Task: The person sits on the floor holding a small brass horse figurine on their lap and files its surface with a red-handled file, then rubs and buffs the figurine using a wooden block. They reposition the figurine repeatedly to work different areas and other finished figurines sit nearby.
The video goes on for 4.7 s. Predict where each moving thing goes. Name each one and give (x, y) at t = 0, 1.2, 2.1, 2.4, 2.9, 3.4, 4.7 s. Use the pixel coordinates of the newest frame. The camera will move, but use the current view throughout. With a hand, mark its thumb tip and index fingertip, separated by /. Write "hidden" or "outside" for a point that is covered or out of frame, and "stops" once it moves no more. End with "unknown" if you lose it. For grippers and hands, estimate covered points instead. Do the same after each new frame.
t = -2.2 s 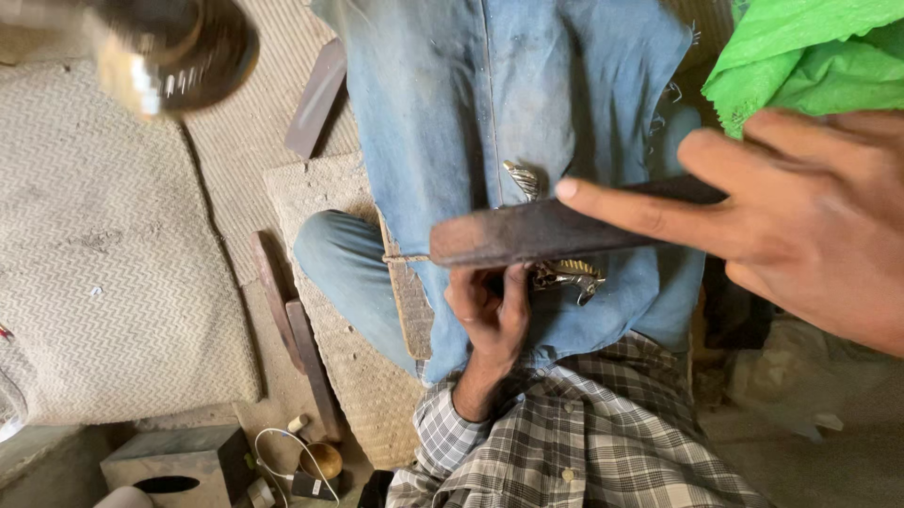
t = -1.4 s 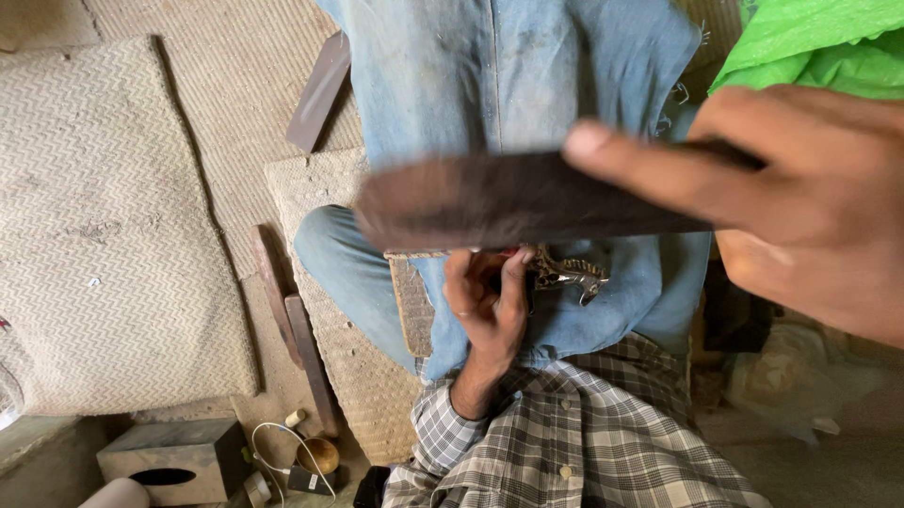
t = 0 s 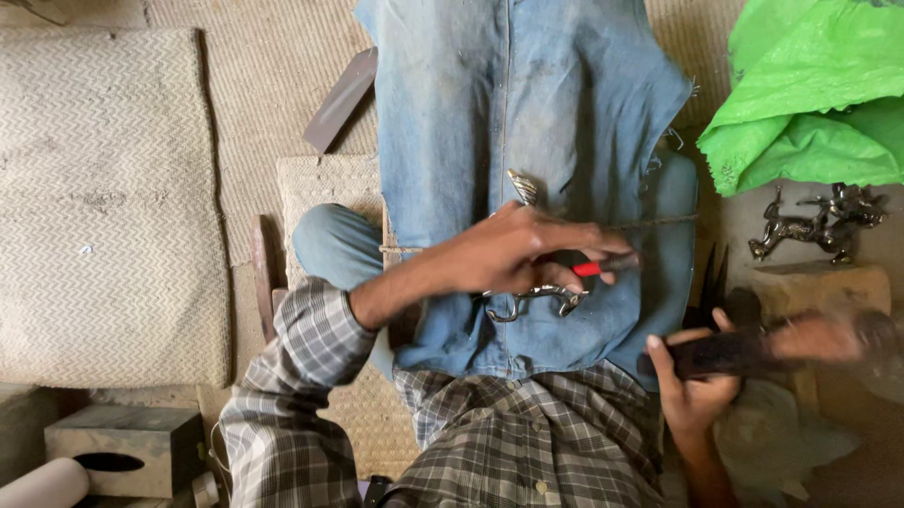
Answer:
dark wooden striking block: (774, 347) (841, 419) (787, 339) (719, 316) (768, 309) (751, 316) (721, 308)
metal chisel-like file with red band: (588, 268) (587, 289) (595, 278) (595, 277) (593, 282) (594, 284) (593, 275)
left hand: (584, 285)/(624, 250) (561, 293)/(629, 287) (578, 303)/(635, 268) (578, 300)/(634, 268) (578, 303)/(634, 269) (578, 306)/(636, 273) (582, 295)/(632, 267)
right hand: (655, 339)/(706, 314) (750, 400)/(830, 394) (715, 365)/(806, 347) (713, 367)/(757, 334) (726, 357)/(794, 314) (721, 351)/(777, 311) (712, 361)/(764, 311)

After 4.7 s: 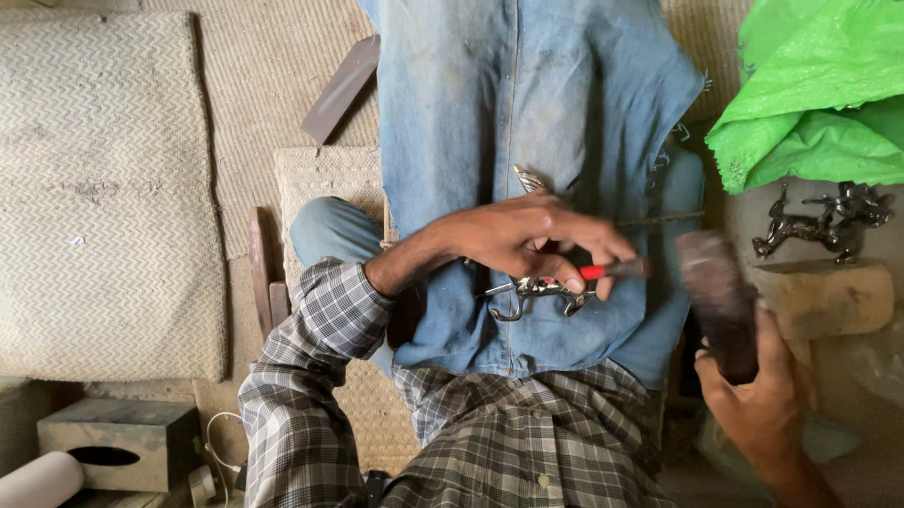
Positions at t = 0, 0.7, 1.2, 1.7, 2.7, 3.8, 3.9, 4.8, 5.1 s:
dark wooden striking block: (720, 306) (834, 387) (814, 322) (774, 306) (719, 289) (817, 285) (703, 296) (676, 240) (636, 225)
metal chisel-like file with red band: (595, 272) (589, 282) (589, 288) (586, 272) (589, 272) (594, 278) (593, 277) (522, 253) (524, 257)
left hand: (583, 292)/(634, 265) (575, 304)/(627, 273) (571, 302)/(631, 285) (575, 299)/(621, 260) (580, 294)/(625, 260) (581, 299)/(637, 269) (578, 298)/(630, 268) (531, 270)/(521, 222) (532, 271)/(523, 221)
right hand: (711, 360)/(764, 310) (744, 360)/(821, 356) (709, 352)/(761, 323) (715, 343)/(793, 297) (725, 338)/(774, 291) (714, 331)/(771, 282) (714, 338)/(749, 297) (680, 297)/(728, 220) (710, 283)/(707, 203)

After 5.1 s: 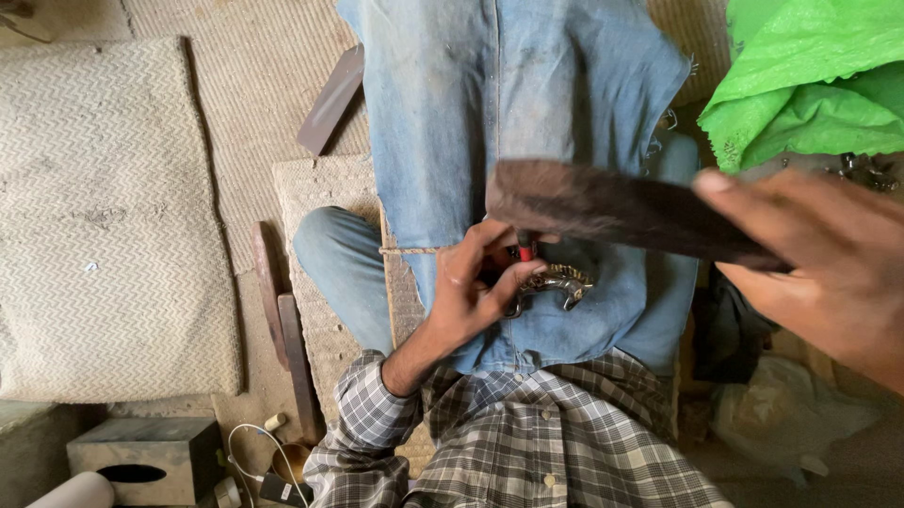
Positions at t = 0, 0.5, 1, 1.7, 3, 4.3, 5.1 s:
dark wooden striking block: (636, 212) (630, 216) (662, 176) (647, 211) (647, 195) (664, 187) (677, 189)
left hand: (535, 265)/(522, 216) (539, 267)/(526, 230) (542, 268)/(537, 222) (549, 269)/(549, 228) (533, 263)/(528, 225) (540, 263)/(538, 219) (540, 264)/(543, 231)
right hand: (716, 265)/(705, 185) (755, 249)/(651, 199) (735, 250)/(697, 141) (749, 238)/(674, 186) (758, 233)/(788, 253) (747, 239)/(704, 153) (766, 232)/(720, 149)

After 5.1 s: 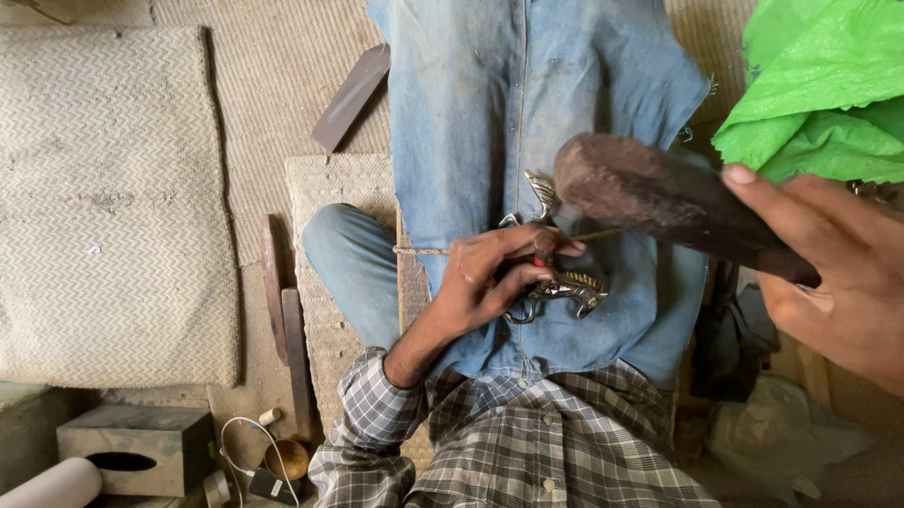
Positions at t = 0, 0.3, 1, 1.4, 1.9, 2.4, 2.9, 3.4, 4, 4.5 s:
dark wooden striking block: (685, 206) (660, 233) (646, 231) (774, 300) (846, 277) (883, 336) (740, 241) (763, 221) (770, 205) (733, 225)
metal chisel-like file with red band: (541, 257) (537, 257) (522, 253) (566, 265) (585, 251) (593, 251) (595, 253) (593, 253) (591, 247) (585, 248)
left hand: (546, 273)/(551, 240) (544, 265)/(547, 223) (533, 267)/(526, 229) (571, 282)/(578, 230) (591, 270)/(613, 220) (585, 265)/(609, 214) (593, 268)/(620, 217) (594, 269)/(617, 220) (589, 263)/(609, 215) (588, 268)/(604, 213)
right hand: (771, 254)/(731, 169) (785, 264)/(707, 215) (731, 291)/(679, 202) (678, 288)/(760, 266) (744, 322)/(814, 288) (826, 323)/(849, 321) (813, 301)/(826, 231) (811, 290)/(830, 216) (808, 281)/(826, 198) (813, 281)/(797, 200)

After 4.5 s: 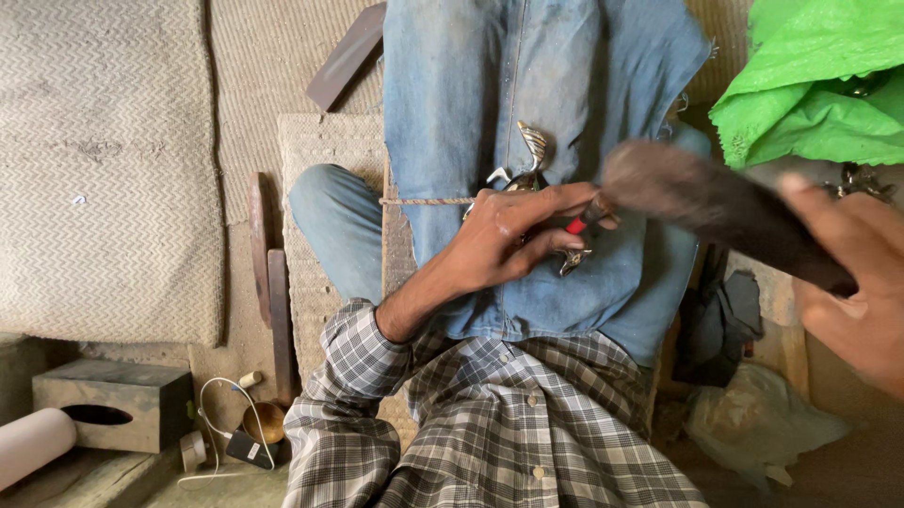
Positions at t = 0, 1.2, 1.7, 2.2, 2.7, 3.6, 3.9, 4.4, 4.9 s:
dark wooden striking block: (727, 214) (754, 197) (704, 220) (757, 193) (712, 219) (741, 203) (735, 211) (732, 215) (777, 225)
metal chisel-like file with red band: (578, 224) (568, 229) (562, 230) (560, 229) (566, 225) (572, 229) (573, 230) (573, 236) (570, 217)
left hand: (579, 245)/(599, 189) (566, 247)/(591, 197) (558, 241)/(586, 197) (558, 242)/(581, 199) (564, 242)/(587, 194) (566, 250)/(595, 198) (567, 252)/(593, 195) (570, 258)/(598, 209) (576, 236)/(593, 181)
right hand: (804, 273)/(793, 189) (777, 281)/(804, 201) (768, 278)/(805, 188) (767, 275)/(811, 183) (794, 281)/(770, 192) (789, 275)/(798, 185) (799, 272)/(803, 183) (801, 284)/(775, 238) (767, 287)/(838, 207)

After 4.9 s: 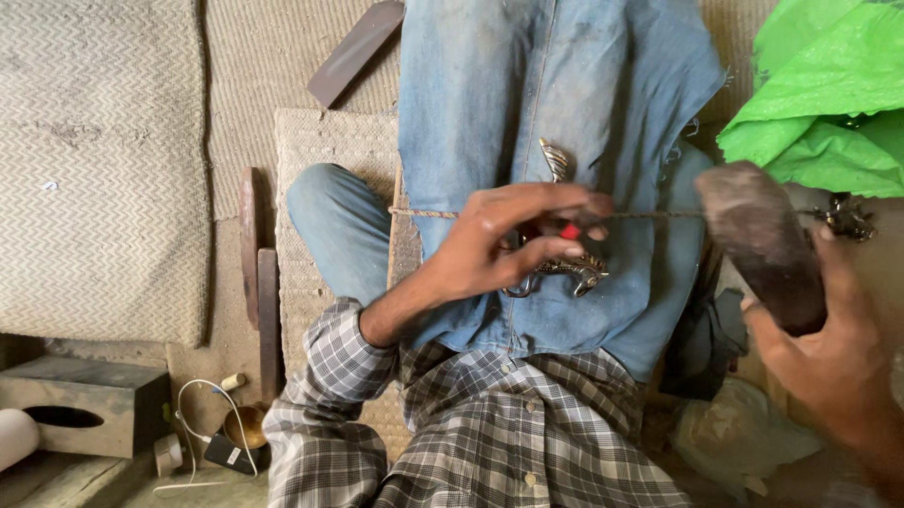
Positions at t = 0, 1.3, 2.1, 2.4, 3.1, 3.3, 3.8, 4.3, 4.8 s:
dark wooden striking block: (766, 247) (898, 468) (861, 406) (813, 288) (744, 292) (740, 292) (805, 275) (732, 293) (749, 291)
metal chisel-like file with red band: (572, 230) (634, 297) (618, 264) (610, 266) (606, 265) (606, 265) (601, 266) (596, 265) (585, 265)
left hand: (577, 249)/(598, 196) (619, 317)/(693, 293) (609, 285)/(655, 239) (600, 290)/(645, 242) (596, 289)/(643, 239) (594, 288)/(640, 236) (584, 287)/(632, 242) (572, 278)/(633, 247) (564, 274)/(623, 252)
right hand: (752, 305)/(825, 234) (847, 449)/(860, 456) (830, 389)/(838, 385) (783, 354)/(796, 333) (779, 353)/(803, 315) (789, 360)/(791, 333) (757, 366)/(776, 327) (753, 347)/(792, 284) (704, 345)/(756, 301)

